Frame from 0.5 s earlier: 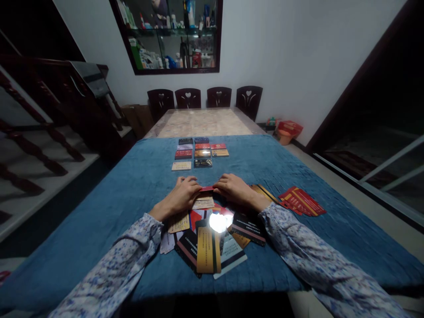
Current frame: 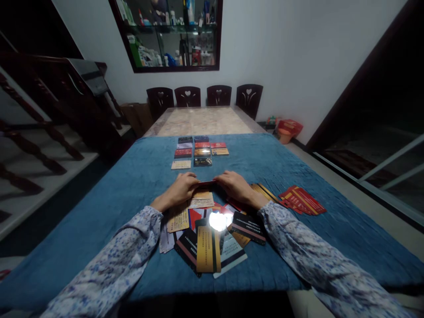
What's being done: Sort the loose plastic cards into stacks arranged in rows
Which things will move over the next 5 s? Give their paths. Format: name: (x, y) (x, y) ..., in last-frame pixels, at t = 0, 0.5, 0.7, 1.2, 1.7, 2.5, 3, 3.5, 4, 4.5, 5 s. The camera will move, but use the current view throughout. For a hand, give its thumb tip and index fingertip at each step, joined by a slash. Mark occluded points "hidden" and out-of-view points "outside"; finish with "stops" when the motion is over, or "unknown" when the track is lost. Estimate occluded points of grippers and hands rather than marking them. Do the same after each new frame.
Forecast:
red plastic card: (207, 184) (208, 181) (208, 182) (211, 178) (216, 172) (210, 180) (207, 180) (208, 179) (210, 173) (215, 164) (220, 150)
left hand: (197, 186)/(201, 188) (197, 183)/(200, 185) (196, 183)/(200, 184) (199, 182)/(205, 181) (201, 179)/(205, 178) (202, 181)/(208, 177) (198, 181)/(204, 175) (197, 182)/(203, 175) (199, 180)/(206, 169) (204, 170)/(211, 157) (211, 156)/(217, 147)
right hand: (218, 182)/(212, 182) (218, 180)/(216, 180) (218, 180)/(216, 180) (219, 178)/(217, 179) (221, 169)/(217, 168) (215, 178)/(210, 176) (217, 181)/(211, 175) (217, 183)/(210, 173) (220, 178)/(216, 167) (226, 169)/(219, 158) (230, 157)/(224, 146)

